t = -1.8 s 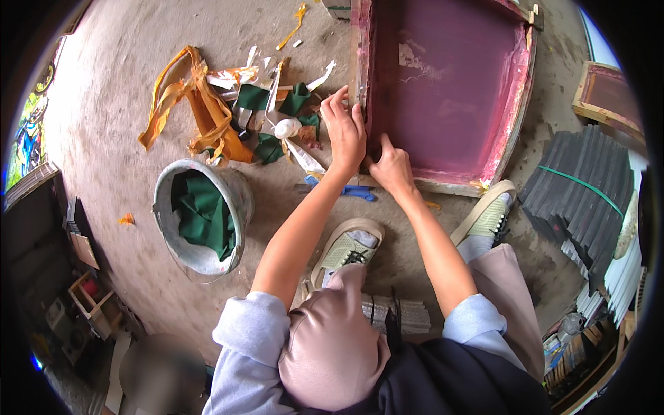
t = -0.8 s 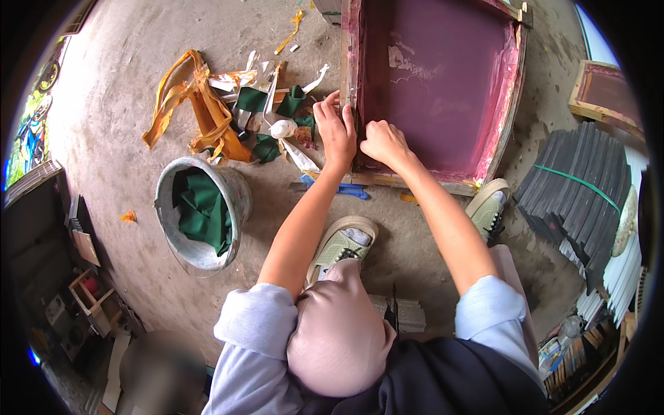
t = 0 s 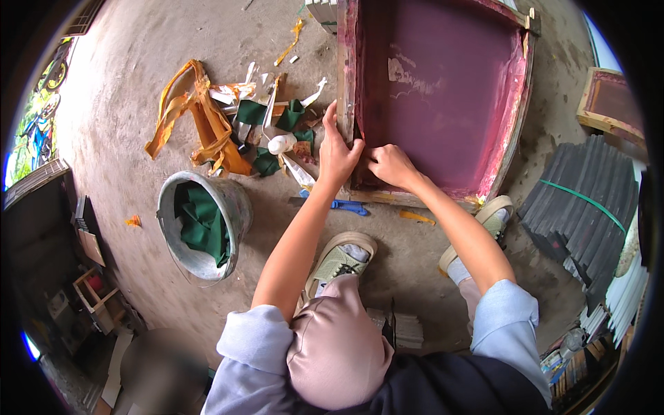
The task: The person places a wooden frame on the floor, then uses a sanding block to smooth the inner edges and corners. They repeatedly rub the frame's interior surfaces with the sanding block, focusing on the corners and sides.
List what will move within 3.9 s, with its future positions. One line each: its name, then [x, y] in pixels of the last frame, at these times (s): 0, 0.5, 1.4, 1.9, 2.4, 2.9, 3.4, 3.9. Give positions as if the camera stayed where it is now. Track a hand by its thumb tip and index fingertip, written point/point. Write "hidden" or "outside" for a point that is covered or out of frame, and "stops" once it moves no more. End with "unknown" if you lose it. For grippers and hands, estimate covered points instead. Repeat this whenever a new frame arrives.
thin reddish-brown tape strip: [362, 142] [360, 142] [359, 138] [366, 130] [372, 133] [375, 134] [365, 130] [367, 129]
left hand: [359, 139]/[332, 101] [355, 139]/[334, 99] [341, 117]/[342, 111] [339, 111]/[346, 123] [342, 114]/[347, 126] stops
right hand: [367, 162]/[374, 163] [363, 152]/[371, 155] [361, 147]/[368, 150] [367, 140]/[375, 142] [368, 143]/[378, 148] [372, 146]/[376, 149] [366, 138]/[382, 120] [369, 130]/[382, 103]

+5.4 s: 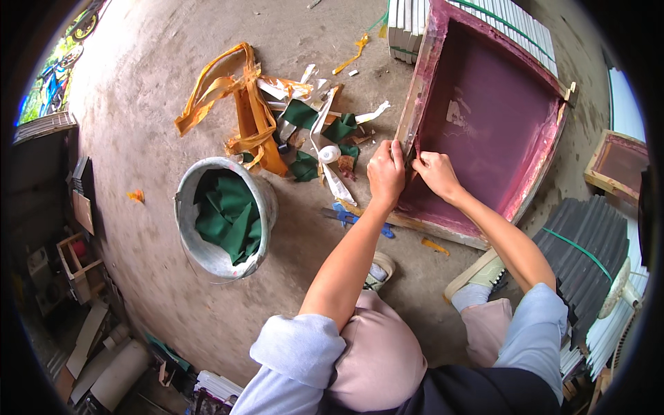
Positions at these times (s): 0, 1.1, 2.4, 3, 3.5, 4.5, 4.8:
left hand: [394, 140]/[394, 152] [415, 159]/[401, 123] [408, 161]/[392, 131] [413, 160]/[395, 127] [405, 120]/[399, 133] [408, 127]/[395, 119] [404, 181]/[411, 163]
right hand: [414, 159]/[419, 168] [420, 157]/[423, 163] [414, 155]/[424, 154] [417, 150]/[423, 155] [413, 152]/[418, 155] [415, 158]/[422, 167] [411, 153]/[416, 167]

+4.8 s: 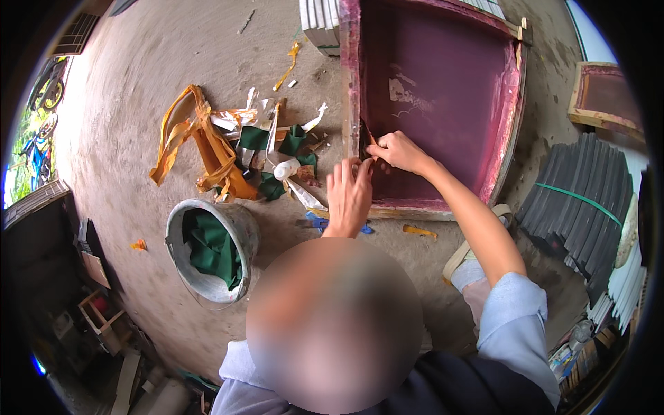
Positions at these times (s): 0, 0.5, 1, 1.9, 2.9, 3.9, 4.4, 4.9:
thin reddish-brown tape strip: [371, 139] [366, 138] [362, 143] [350, 140] [360, 154] [358, 172] stops
left hand: [366, 178]/[368, 159] [380, 178]/[358, 147] [382, 165]/[355, 143] [374, 154]/[346, 143] [351, 176]/[353, 150] [357, 169]/[359, 159] [323, 187]/[330, 171] [354, 191]/[363, 187]
right hand: [367, 148]/[378, 160] [362, 146]/[369, 154] [399, 130]/[393, 131] [377, 142]/[381, 129] [375, 179]/[385, 167] [390, 184]/[389, 176] [522, 183]/[520, 163] [415, 199]/[414, 193]

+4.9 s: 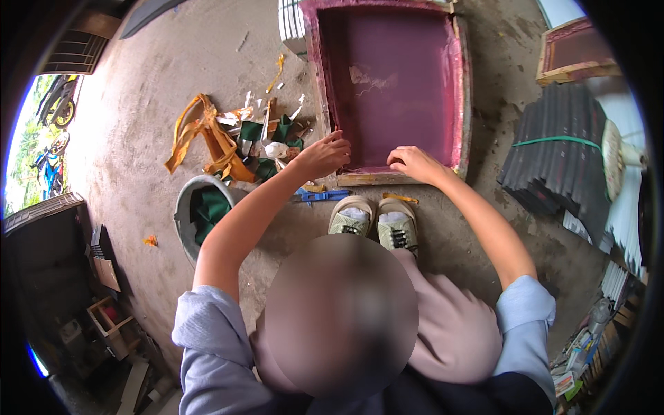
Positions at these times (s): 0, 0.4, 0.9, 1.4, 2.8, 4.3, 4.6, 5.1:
left hand: [336, 165]/[344, 161] [339, 175]/[343, 167] [337, 180]/[339, 176] [339, 177]/[338, 176] [324, 140]/[315, 132] stops
right hand: [391, 166]/[390, 162] [378, 175]/[376, 171] [366, 191]/[367, 181] [362, 190]/[366, 179] [340, 183]/[353, 174] [349, 181]/[359, 180] [345, 185]/[355, 173] [347, 183]/[356, 175]

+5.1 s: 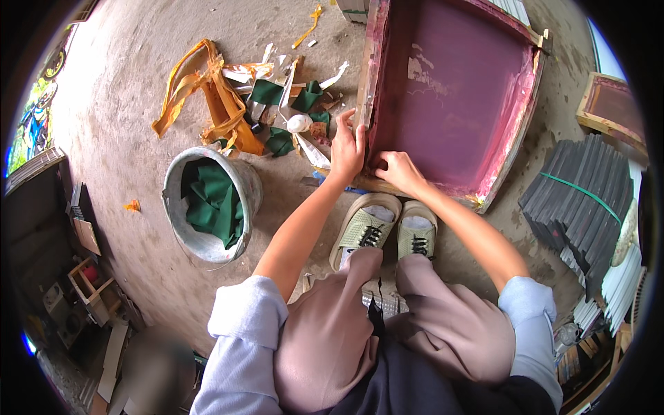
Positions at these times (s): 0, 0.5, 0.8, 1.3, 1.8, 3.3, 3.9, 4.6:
thin reddish-brown tape strip: [369, 147] [370, 149] [371, 151] [371, 151] [371, 145] [375, 146] [375, 136] [380, 123]
right hand: [372, 173]/[382, 165] [382, 167]/[385, 163] [378, 168]/[375, 161] [374, 169]/[381, 168] [365, 169]/[370, 168] [373, 160]/[382, 164] [380, 143]/[387, 143] [376, 127]/[387, 134]

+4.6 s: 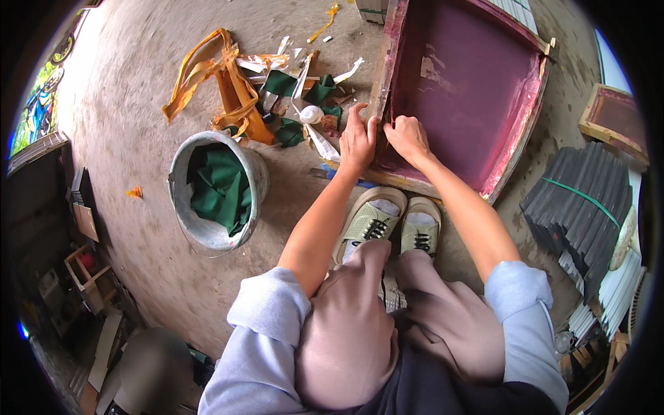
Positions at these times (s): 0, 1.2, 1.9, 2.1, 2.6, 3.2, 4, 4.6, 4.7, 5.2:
thin reddish-brown tape strip: [391, 118] [396, 119] [380, 115] [381, 111] [377, 110] [387, 117] [382, 118] [386, 135] stops
left hand: [373, 117]/[362, 105] [393, 141]/[393, 112] [403, 128]/[377, 118] [399, 135]/[377, 115] [394, 134]/[374, 113] [388, 143]/[380, 122] [383, 130]/[376, 124] [378, 130]/[370, 125] [382, 121]/[373, 116] [357, 152]/[344, 148]
right hand: [385, 124]/[395, 132] [387, 130]/[394, 136] [397, 143]/[398, 134] [411, 132]/[410, 122] [407, 129]/[405, 116] [414, 140]/[399, 120] [414, 138]/[397, 113] [445, 155]/[436, 141] [475, 156]/[466, 141] [449, 174]/[449, 165]

